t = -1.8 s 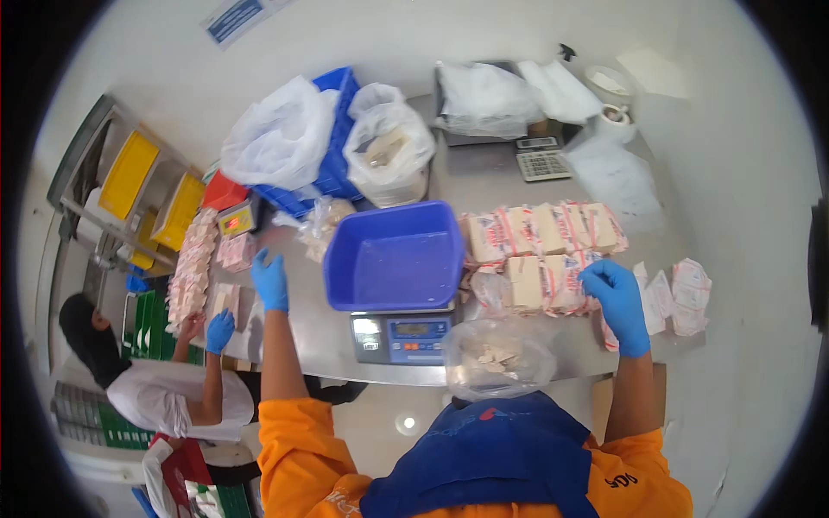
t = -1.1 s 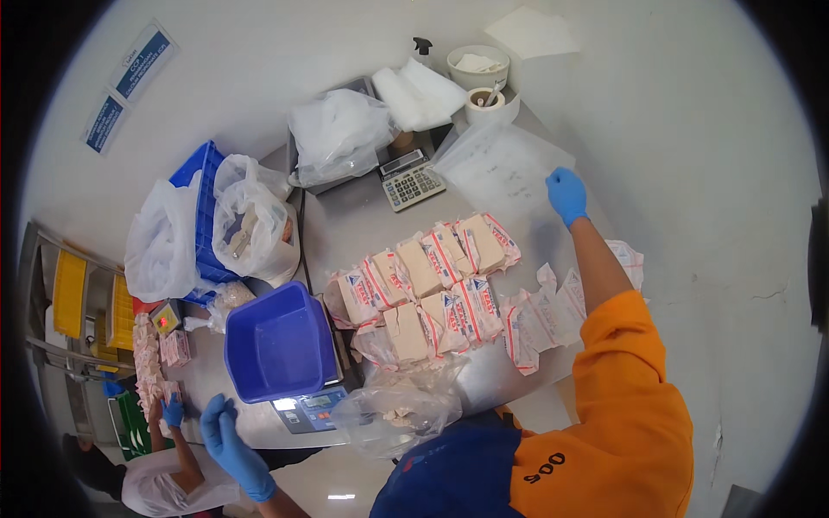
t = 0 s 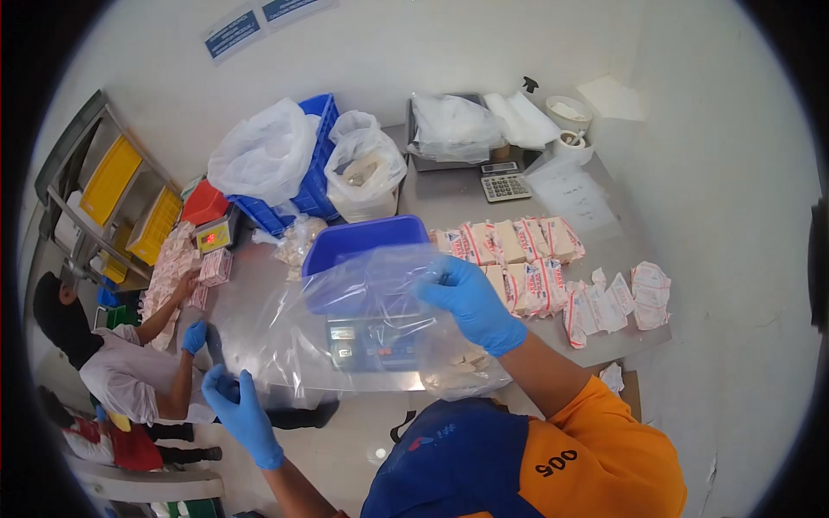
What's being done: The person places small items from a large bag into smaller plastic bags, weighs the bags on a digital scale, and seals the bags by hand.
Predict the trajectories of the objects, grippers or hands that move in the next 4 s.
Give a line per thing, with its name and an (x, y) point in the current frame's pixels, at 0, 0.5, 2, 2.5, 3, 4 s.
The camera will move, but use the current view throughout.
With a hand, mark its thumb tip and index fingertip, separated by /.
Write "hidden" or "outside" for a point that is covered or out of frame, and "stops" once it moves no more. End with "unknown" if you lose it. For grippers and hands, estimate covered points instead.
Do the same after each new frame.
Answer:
small clear plastic bag: (339, 324) (346, 377) (387, 254) (371, 274) stops
large clear bag of yeast crumbs: (464, 369) (464, 369) (464, 369) (464, 369) (481, 358) (459, 373)
left hand: (245, 378)/(233, 366) (323, 413)/(307, 399) (361, 288)/(349, 246) (392, 377)/(382, 354) (388, 384)/(384, 350) (425, 394)/(422, 376)
right hand: (415, 292)/(413, 295) (363, 337)/(360, 356) (377, 275)/(373, 257) (447, 313)/(441, 283) (528, 331)/(528, 324) (435, 296)/(433, 284)

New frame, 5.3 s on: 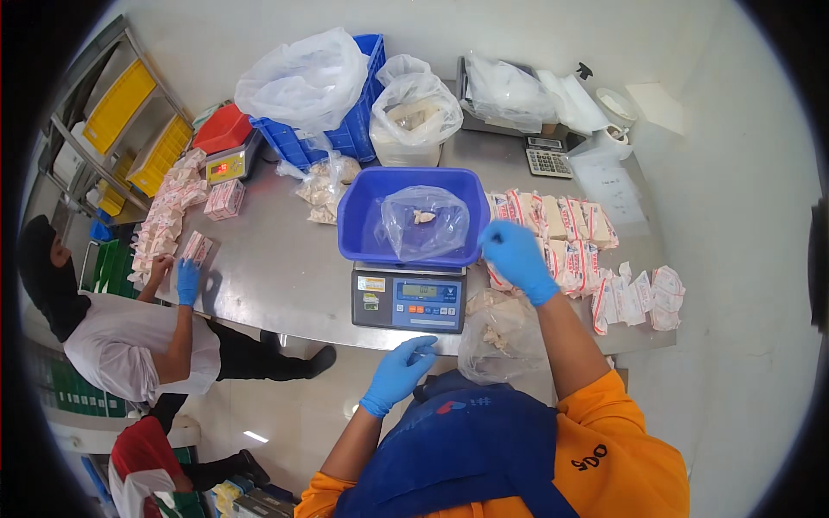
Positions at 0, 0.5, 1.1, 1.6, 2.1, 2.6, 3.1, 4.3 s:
left hand: (432, 358)/(433, 341) (429, 366)/(430, 351) (441, 364)/(444, 352) (421, 370)/(423, 358) (413, 368)/(416, 358) (415, 349)/(417, 343) (403, 362)/(403, 365) (397, 360)/(399, 370)
right hand: (476, 244)/(477, 241) (474, 262)/(476, 250) (470, 277)/(470, 276) (490, 234)/(488, 227) (467, 218)/(464, 204) (479, 219)/(473, 206) (532, 180)/(537, 161) (553, 180)/(561, 163)

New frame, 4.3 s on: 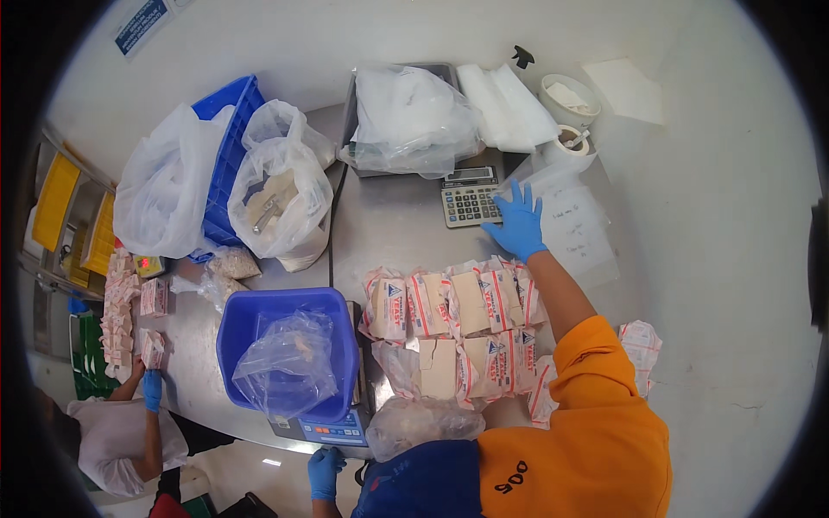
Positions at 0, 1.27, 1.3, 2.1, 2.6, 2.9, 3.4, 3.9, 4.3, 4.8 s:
large clear bag of yeast crumbs: (422, 426) (422, 426) (422, 426) (414, 417) (426, 424) (421, 422) (398, 490) (398, 490) (398, 490) (436, 459)
left hand: (332, 448)/(336, 457) (335, 448)/(339, 457) (335, 448)/(339, 456) (392, 454)/(387, 435) (380, 470)/(388, 439) (354, 468)/(348, 449) (285, 385)/(268, 352) (276, 415)/(244, 364) (310, 447)/(274, 420) (278, 437)/(272, 429)
right hand: (485, 224)/(496, 197) (447, 225)/(453, 201) (448, 224)/(454, 199) (425, 452)/(421, 443) (436, 424)/(420, 402) (427, 434)/(420, 412) (386, 465)/(373, 421) (307, 366)/(291, 324) (375, 460)/(358, 434) (523, 458)/(500, 450)

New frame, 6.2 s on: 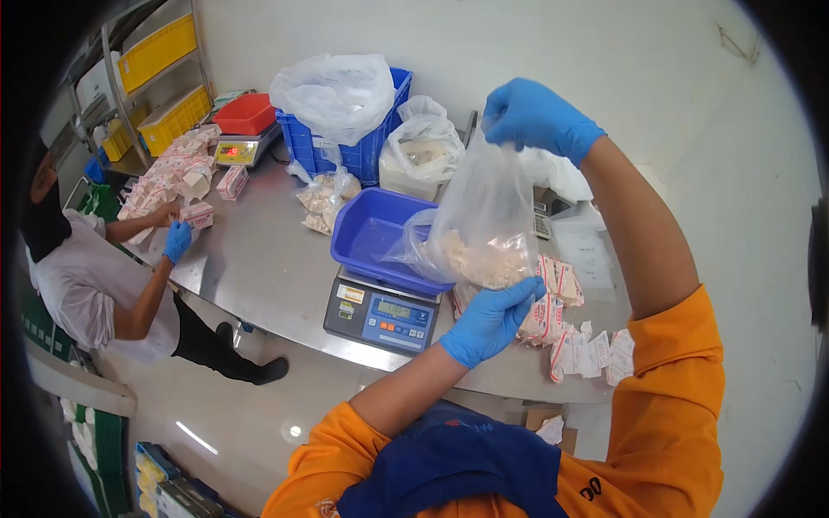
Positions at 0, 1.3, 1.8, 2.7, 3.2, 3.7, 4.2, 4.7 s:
large clear bag of yeast crumbs: (487, 223) (504, 300) (441, 404) (396, 396) (394, 387) (447, 392) (501, 364) (490, 361)
beige yeast block: hidden hidden (504, 299) (468, 303) (473, 304) (523, 298) (542, 317) (511, 342)
red and white paper wrapper: (468, 293) (468, 293) (468, 293) (450, 320) (457, 325) (470, 312) stops
left hand: (521, 282)/(534, 268) (438, 300)/(450, 295) (391, 381)/(392, 377) (355, 408)/(357, 379) (434, 367)/(444, 351) (396, 378)/(418, 368) (501, 368)/(489, 309) (488, 364)/(483, 315)
right hand: (493, 140)/(495, 137) (577, 342)/(579, 338) (507, 304)/(519, 296) (452, 313)/(485, 285) (463, 311)/(481, 279) (518, 290)/(540, 268) (540, 310)/(543, 298) (498, 360)/(515, 331)

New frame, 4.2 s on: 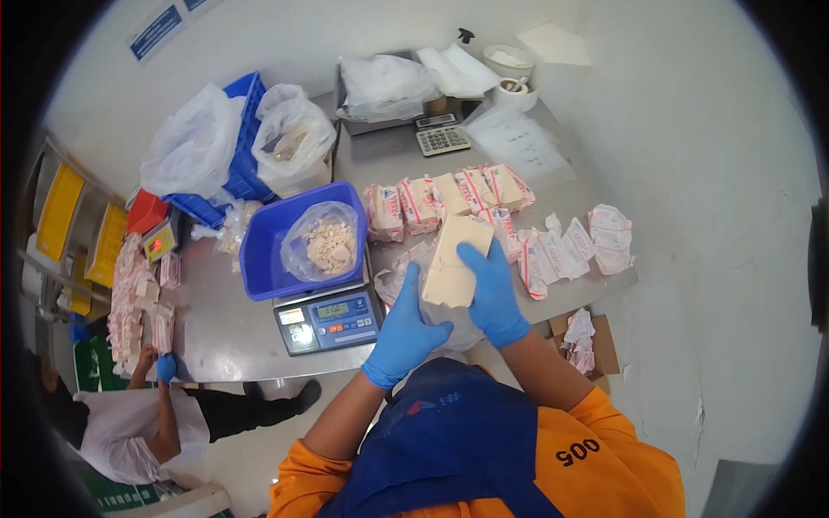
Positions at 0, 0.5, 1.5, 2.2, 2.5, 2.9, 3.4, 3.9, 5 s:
large clear bag of yeast crumbs: (447, 324) (449, 315) (458, 316) (464, 308) (465, 316) (458, 311) (463, 305) stops
beige yeast block: (456, 262) (455, 291) (439, 279) hidden hidden hidden hidden hidden hidden
left hand: (447, 329)/(411, 269) (446, 320)/(419, 271) (424, 333)/(407, 292) (429, 327)/(419, 300) (437, 320)/(427, 283) (421, 316)/(410, 281) (420, 323)/(409, 290) (420, 330)/(410, 298) (420, 330)/(408, 298)
right hand: (460, 248)/(465, 228) (459, 309)/(462, 271) (423, 273)/(418, 270) (374, 237)/(382, 244) (441, 315)/(446, 299) (438, 296)/(443, 288) (403, 237)/(403, 251) (332, 222)/(325, 210) (307, 191)/(313, 204)

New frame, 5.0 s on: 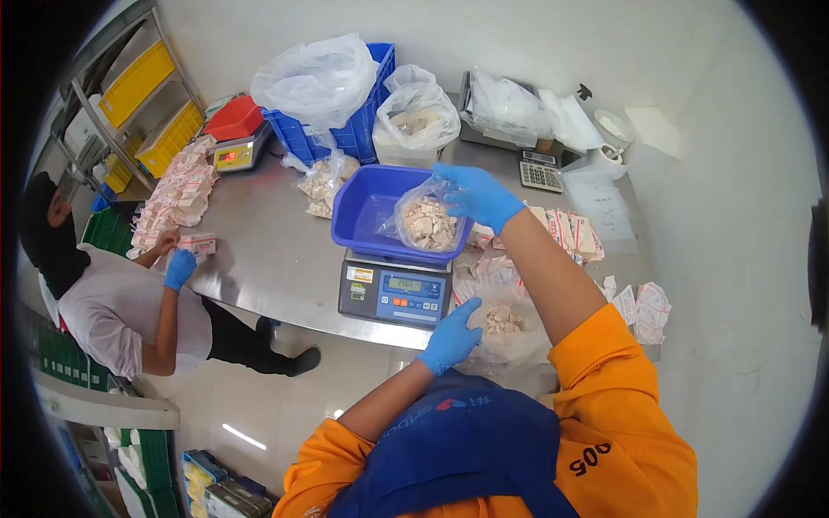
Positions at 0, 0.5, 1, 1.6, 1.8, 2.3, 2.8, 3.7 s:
small clear plastic bag: (427, 218) (427, 218) (427, 218) (427, 218) (427, 218) (372, 179) (263, 348) (272, 378)
left hand: (477, 332)/(476, 300) (481, 329)/(476, 298) (483, 329)/(478, 296) (381, 301)/(365, 270) (371, 250)/(351, 227) (314, 183)/(323, 184) (221, 343)/(215, 339) (288, 336)/(298, 340)
right hand: (439, 168)/(432, 182) (501, 314)/(507, 313) (502, 309)/(500, 305) (523, 310)/(533, 305) (498, 242)/(506, 234) (396, 117)/(389, 116) (279, 274)/(267, 265) (218, 275)/(225, 252)

